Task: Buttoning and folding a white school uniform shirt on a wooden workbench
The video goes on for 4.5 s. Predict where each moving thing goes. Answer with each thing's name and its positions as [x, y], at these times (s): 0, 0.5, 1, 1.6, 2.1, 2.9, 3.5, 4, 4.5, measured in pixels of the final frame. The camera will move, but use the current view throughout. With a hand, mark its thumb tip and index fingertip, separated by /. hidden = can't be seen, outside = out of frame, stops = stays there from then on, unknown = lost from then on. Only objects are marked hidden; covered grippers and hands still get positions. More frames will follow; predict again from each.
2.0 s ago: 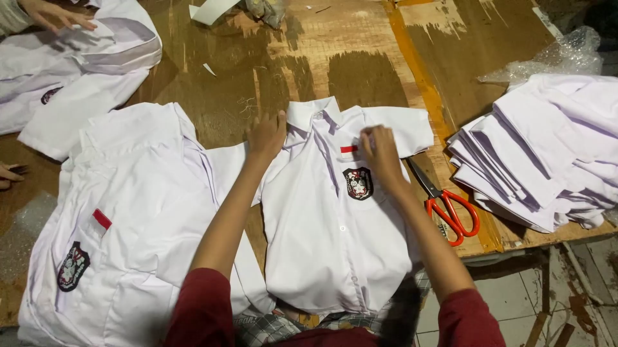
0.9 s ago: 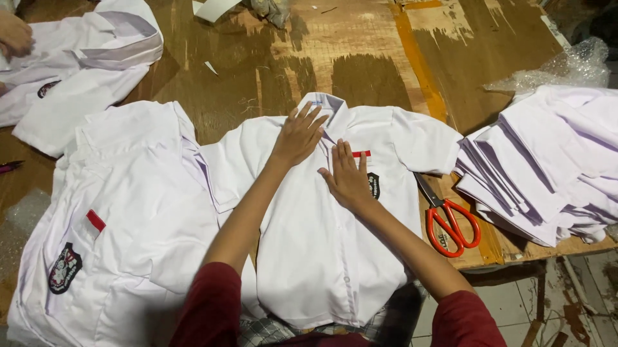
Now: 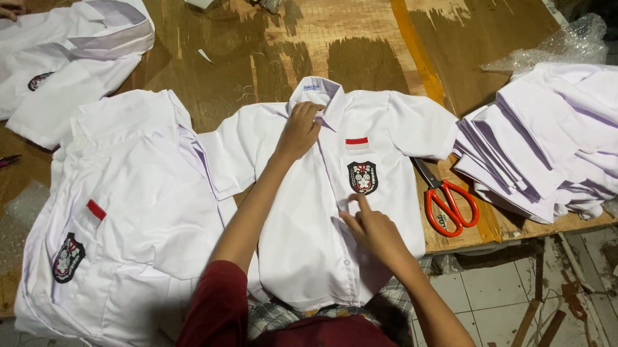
left hand: [317, 120]/[324, 110] [328, 119]/[323, 113] [327, 120]/[323, 112] [322, 135]/[325, 119] [320, 136]/[330, 118] [307, 148]/[311, 146] [313, 157]/[306, 151] [313, 157]/[320, 147] [323, 147]/[320, 146]
right hand: [341, 216]/[348, 203] [350, 273]/[361, 276] [373, 272]/[375, 259] [358, 275]/[374, 271] [355, 293]/[359, 302] [310, 151]/[321, 147] [324, 152]/[333, 148] [340, 147]/[346, 143] [327, 149]/[333, 153]

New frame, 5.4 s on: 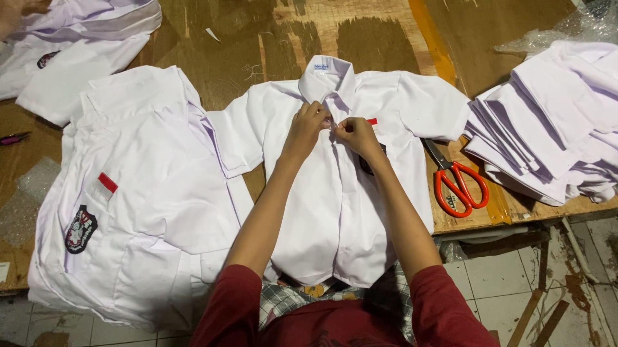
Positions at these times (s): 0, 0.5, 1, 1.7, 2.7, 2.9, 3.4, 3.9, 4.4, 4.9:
right hand: [333, 132]/[338, 135] [336, 120]/[336, 122] [335, 122]/[338, 120] [332, 124]/[337, 120] [337, 124]/[342, 122] [338, 122]/[340, 122] [336, 123]/[342, 122] [338, 126]/[341, 126] stops

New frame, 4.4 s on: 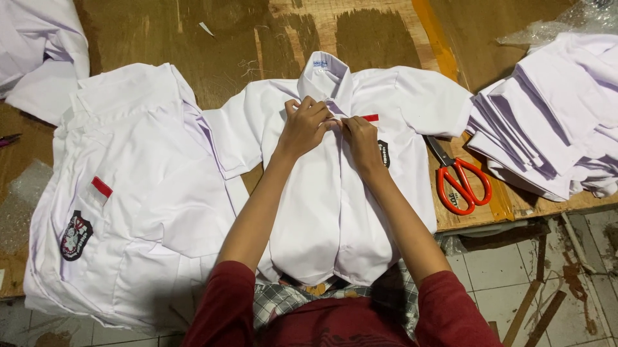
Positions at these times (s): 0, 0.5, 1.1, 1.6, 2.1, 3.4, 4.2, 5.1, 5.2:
left hand: [330, 119]/[329, 120] [328, 117]/[328, 123] [337, 120]/[335, 119] [334, 120]/[332, 120] [336, 120]/[333, 116] [332, 120]/[331, 119] [285, 100]/[290, 92] [341, 90]/[332, 91] [341, 78]/[334, 81]
right hand: [339, 123]/[340, 125] [338, 122]/[340, 125] [340, 122]/[337, 121] [340, 124]/[338, 122] [338, 122]/[337, 121] [336, 126]/[337, 125] [366, 99]/[358, 95] [328, 174]/[351, 176] [341, 184]/[347, 185]

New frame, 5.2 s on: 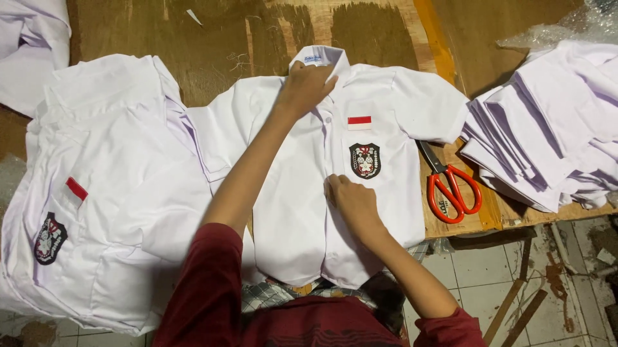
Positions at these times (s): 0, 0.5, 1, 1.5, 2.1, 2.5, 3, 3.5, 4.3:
left hand: [335, 77]/[329, 79] [333, 68]/[326, 80] [318, 113]/[320, 115] [317, 175]/[330, 149] [320, 184]/[333, 166] [329, 168]/[327, 163] [332, 163]/[328, 158] stops
right hand: [332, 188]/[338, 188] [337, 194]/[340, 196] [327, 154]/[338, 156] [333, 176]/[342, 164] [338, 164]/[346, 163] [336, 170]/[345, 166] [329, 170]/[334, 175] [334, 162]/[335, 162] [331, 168]/[336, 164]

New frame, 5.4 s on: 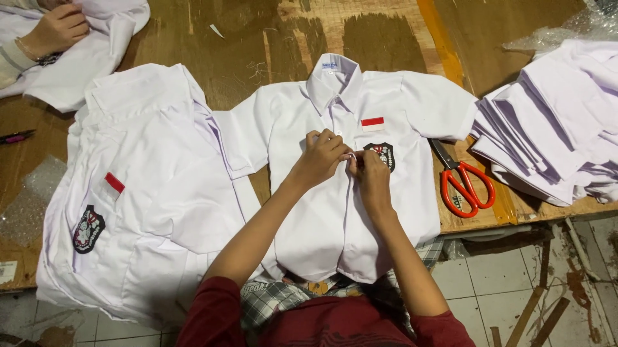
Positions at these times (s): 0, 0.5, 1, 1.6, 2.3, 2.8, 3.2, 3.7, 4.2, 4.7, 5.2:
white school uniform shirt with badge: [349, 170] [348, 170] [350, 171] [347, 172] [346, 158] stops
left hand: [349, 156]/[345, 154] [347, 156]/[344, 157] [348, 156]/[346, 154] [346, 102]/[339, 88] [344, 61]/[343, 56] [338, 91]/[334, 70] [331, 169]/[332, 164] [345, 171]/[344, 167] [350, 164]/[349, 162] [350, 166]/[348, 162] [347, 171]/[345, 164]
right hand: [350, 159]/[354, 158] [353, 160]/[356, 162] [353, 157]/[354, 159] [337, 185]/[352, 161] [335, 219]/[340, 191] [346, 193]/[344, 188] [341, 172]/[346, 170] [346, 172]/[351, 171] [369, 170]/[371, 166] [356, 166]/[353, 170] [350, 176]/[353, 178]

